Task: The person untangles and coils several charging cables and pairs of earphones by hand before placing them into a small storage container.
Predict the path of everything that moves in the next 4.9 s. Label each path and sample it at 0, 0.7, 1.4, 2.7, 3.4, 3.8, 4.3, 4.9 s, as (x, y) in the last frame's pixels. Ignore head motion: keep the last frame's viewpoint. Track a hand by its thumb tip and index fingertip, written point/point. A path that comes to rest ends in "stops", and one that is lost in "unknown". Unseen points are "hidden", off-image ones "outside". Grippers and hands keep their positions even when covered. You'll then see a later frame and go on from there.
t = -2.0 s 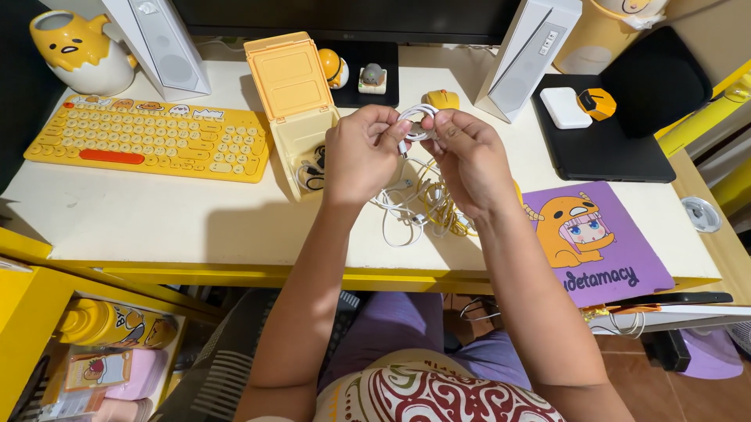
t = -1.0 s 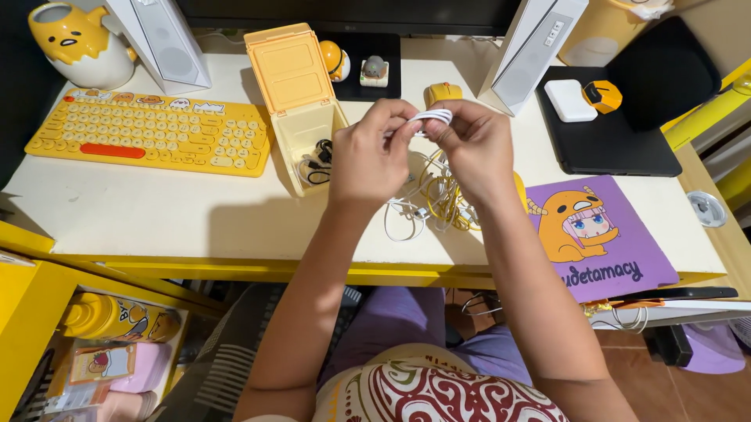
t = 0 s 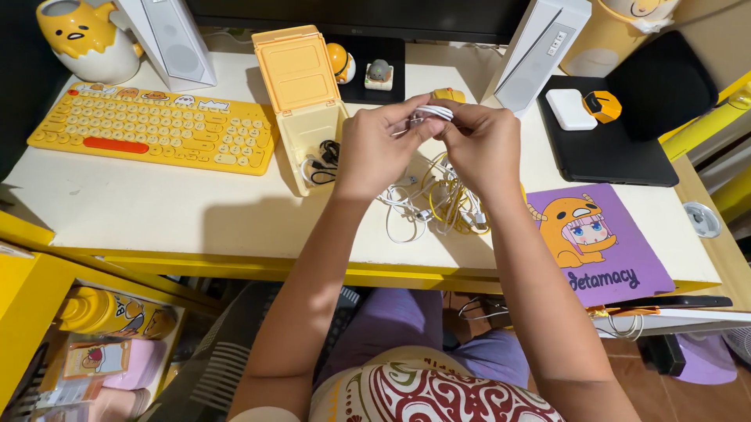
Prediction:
coiled white cable: (429, 115) (316, 160) hidden (326, 166) (326, 168) (326, 170) (321, 159) (319, 158)
left hand: (424, 117)/(426, 104) (302, 129)/(306, 121) (313, 146)/(317, 144) (318, 151)/(326, 143) (325, 140)/(328, 138) (328, 142)/(335, 141) (310, 130)/(319, 126) (334, 139)/(335, 138)
right hand: (430, 123)/(432, 105) (384, 172)/(380, 159) (361, 179)/(347, 171) (361, 181)/(348, 174) (360, 184)/(347, 176) (358, 184)/(343, 176) (369, 172)/(349, 167) (431, 154)/(417, 143)

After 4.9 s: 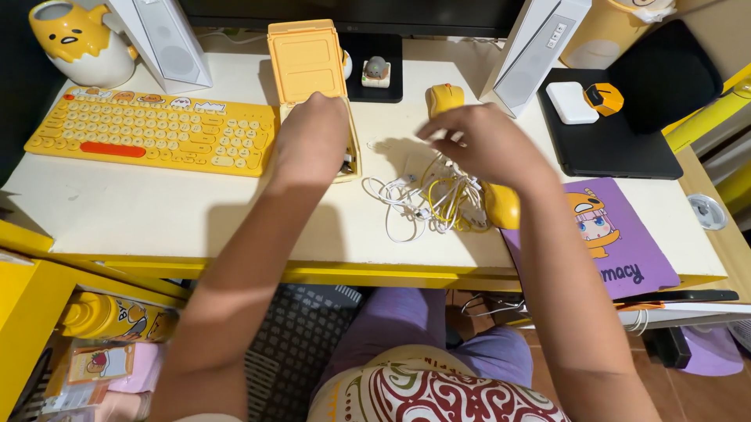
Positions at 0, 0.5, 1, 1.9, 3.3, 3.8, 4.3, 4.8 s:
white USB charging cable: (397, 202) (410, 209) (404, 194) (464, 110) (439, 105) (438, 125) (444, 94) (451, 127)
left hand: (333, 132)/(334, 131) (435, 192)/(420, 172) (403, 175)/(387, 153) (448, 109)/(442, 107) (410, 91)/(420, 76) (443, 107)/(452, 82) (433, 107)/(401, 44) (435, 108)/(424, 125)
right hand: (432, 147)/(418, 135) (447, 161)/(442, 156) (404, 189)/(397, 179) (462, 120)/(457, 115) (482, 100)/(471, 99) (445, 114)/(454, 97) (461, 107)/(458, 123) (460, 123)/(472, 106)

